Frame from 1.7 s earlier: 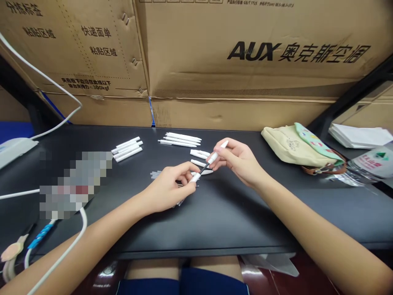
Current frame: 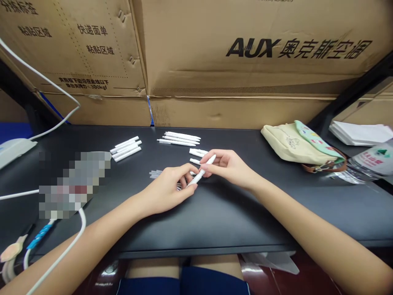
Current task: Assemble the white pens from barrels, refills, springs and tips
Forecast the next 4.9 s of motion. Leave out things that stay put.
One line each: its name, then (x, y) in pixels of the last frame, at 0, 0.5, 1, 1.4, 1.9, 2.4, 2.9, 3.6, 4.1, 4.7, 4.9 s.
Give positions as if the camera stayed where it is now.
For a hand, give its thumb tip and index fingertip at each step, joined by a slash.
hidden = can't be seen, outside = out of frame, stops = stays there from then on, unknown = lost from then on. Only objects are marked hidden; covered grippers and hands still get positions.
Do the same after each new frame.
white pen barrel with refill: (193, 182) (194, 181) (194, 180) (194, 180) (195, 177) (196, 177) (196, 175) (196, 172) (196, 171) (194, 177) (194, 177)
white tapered pen tip: (209, 162) (210, 162) (209, 162) (209, 162) (211, 159) (213, 160) (212, 157) (211, 154) (210, 154) (210, 160) (211, 160)
left hand: (198, 186)/(202, 179) (198, 186)/(201, 178) (197, 186)/(201, 179) (196, 186)/(200, 179) (198, 183)/(201, 175) (199, 183)/(201, 175) (200, 182)/(201, 174) (199, 180)/(200, 171) (199, 179)/(200, 170) (195, 184)/(202, 176) (195, 184)/(201, 178)
right hand: (200, 169)/(201, 167) (200, 167)/(201, 166) (199, 168)/(200, 166) (199, 167)/(201, 166) (204, 163)/(200, 158) (201, 165)/(206, 164) (204, 159)/(206, 164) (206, 158)/(206, 161) (205, 159)/(202, 157) (201, 168)/(205, 167) (200, 169)/(206, 168)

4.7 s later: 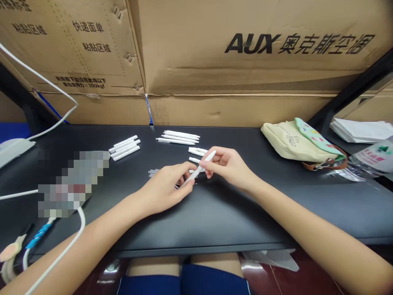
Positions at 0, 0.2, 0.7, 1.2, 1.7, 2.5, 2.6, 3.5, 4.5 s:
white pen barrel with refill: (193, 176) (193, 176) (194, 175) (194, 174) (193, 178) (194, 175) (194, 174) (191, 162) (190, 167)
left hand: (193, 183)/(201, 175) (193, 183)/(200, 176) (196, 181)/(201, 174) (196, 181)/(200, 174) (192, 184)/(198, 182) (195, 180)/(204, 175) (196, 179)/(203, 172) (192, 168)/(198, 166) (196, 169)/(202, 167)
right hand: (199, 167)/(204, 165) (199, 168)/(205, 166) (200, 162)/(201, 163) (200, 162)/(205, 166) (195, 173)/(200, 172) (198, 170)/(202, 168) (201, 165)/(203, 164) (208, 153)/(206, 153) (209, 151)/(216, 161)

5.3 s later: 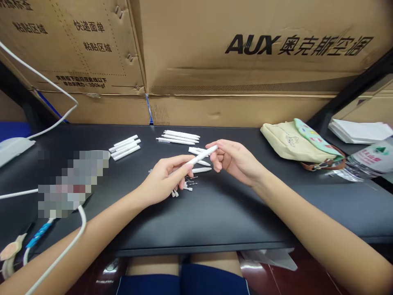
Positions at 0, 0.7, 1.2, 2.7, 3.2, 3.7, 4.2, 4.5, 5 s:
white pen barrel with refill: (193, 161) (193, 161) (189, 166) (175, 149) (177, 150) (175, 148) (181, 117) (171, 133) (170, 136)
white tapered pen tip: (209, 151) (209, 150) (206, 157) (200, 163) (203, 163) (201, 161) (206, 124) (189, 131) (185, 138)
left hand: (195, 167)/(202, 163) (196, 166)/(201, 169) (194, 169)/(199, 167) (167, 142)/(160, 138) (168, 142)/(161, 141) (166, 141)/(159, 141) (149, 135)/(148, 137) (141, 135)/(144, 144) (151, 140)/(152, 147)
right hand: (215, 143)/(209, 149) (209, 149)/(202, 150) (209, 150)/(209, 158) (199, 167)/(199, 167) (201, 166)/(200, 166) (202, 166)/(201, 164) (210, 130)/(213, 130) (193, 132)/(196, 132) (188, 138)/(188, 140)

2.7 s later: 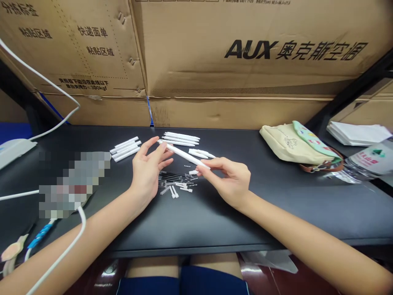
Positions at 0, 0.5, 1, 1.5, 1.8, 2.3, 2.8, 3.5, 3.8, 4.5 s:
white pen barrel with refill: (176, 151) (178, 152) (176, 150) (183, 119) (172, 134) (171, 137) (175, 135) stops
white tapered pen tip: (201, 165) (203, 165) (202, 163) (207, 127) (190, 133) (186, 140) (191, 138) stops
small translucent pen clicker: (165, 191) (165, 191) (165, 191) (165, 191) (165, 191) (165, 191) (167, 189) (164, 190) (164, 186) (184, 156)
small white pen plunger: (187, 189) (187, 189) (187, 189) (187, 189) (187, 189) (187, 189) (187, 189) (187, 189) (178, 189) (202, 153)
left hand: (168, 144)/(161, 140) (169, 144)/(162, 143) (167, 143)/(160, 142) (150, 137)/(149, 139) (143, 137)/(145, 145) (152, 141)/(154, 149) (165, 189)/(165, 192) (160, 195)/(159, 198) (160, 191)/(160, 192) (188, 154)/(190, 154)
right hand: (200, 169)/(199, 169) (202, 168)/(201, 168) (202, 167)/(201, 166) (210, 133)/(213, 132) (193, 134)/(197, 134) (188, 140)/(188, 142) (178, 200)/(175, 200) (185, 199)/(184, 203) (177, 203)/(184, 202) (201, 151)/(201, 153)

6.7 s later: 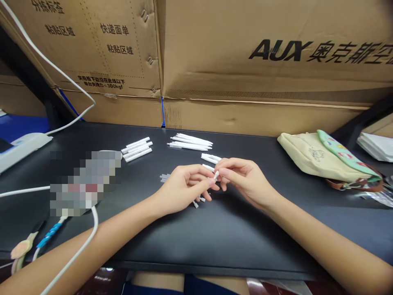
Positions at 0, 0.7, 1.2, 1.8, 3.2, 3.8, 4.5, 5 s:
white pen barrel: (139, 156) (139, 156) (143, 156) (147, 156) (214, 188) (210, 181) (177, 146) (217, 190)
small translucent pen clicker: (214, 179) (213, 178) (222, 164) (222, 164) hidden hidden hidden hidden
small white pen plunger: (217, 175) (216, 173) (226, 160) (226, 160) hidden hidden hidden hidden
left hand: (219, 182)/(216, 183) (220, 181)/(209, 181) (157, 153)/(151, 145) (147, 156)/(144, 153) (221, 182)/(222, 175) (218, 172)/(214, 156) (172, 140)/(172, 139) (218, 179)/(211, 164)
right hand: (219, 173)/(216, 175) (215, 181)/(220, 176) (226, 159)/(230, 160) (226, 160)/(229, 161) (224, 173)/(221, 175) (220, 177)/(209, 160) (227, 167)/(222, 159) (223, 169)/(219, 164)

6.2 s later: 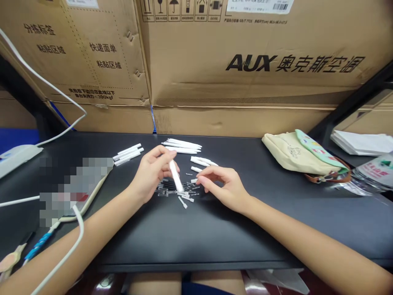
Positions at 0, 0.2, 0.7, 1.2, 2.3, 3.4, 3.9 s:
white pen barrel: (176, 175) (186, 201) (167, 166) (172, 175) (183, 196) (181, 192) (184, 192)
left hand: (177, 154)/(169, 160) (199, 174)/(185, 176) (169, 151)/(165, 157) (180, 155)/(171, 164) (197, 171)/(185, 176) (195, 167)/(184, 174) (196, 168)/(186, 174)
right hand: (199, 179)/(199, 183) (198, 181)/(198, 186) (195, 190)/(195, 194) (194, 191)/(194, 195) (193, 197)/(192, 201) stops

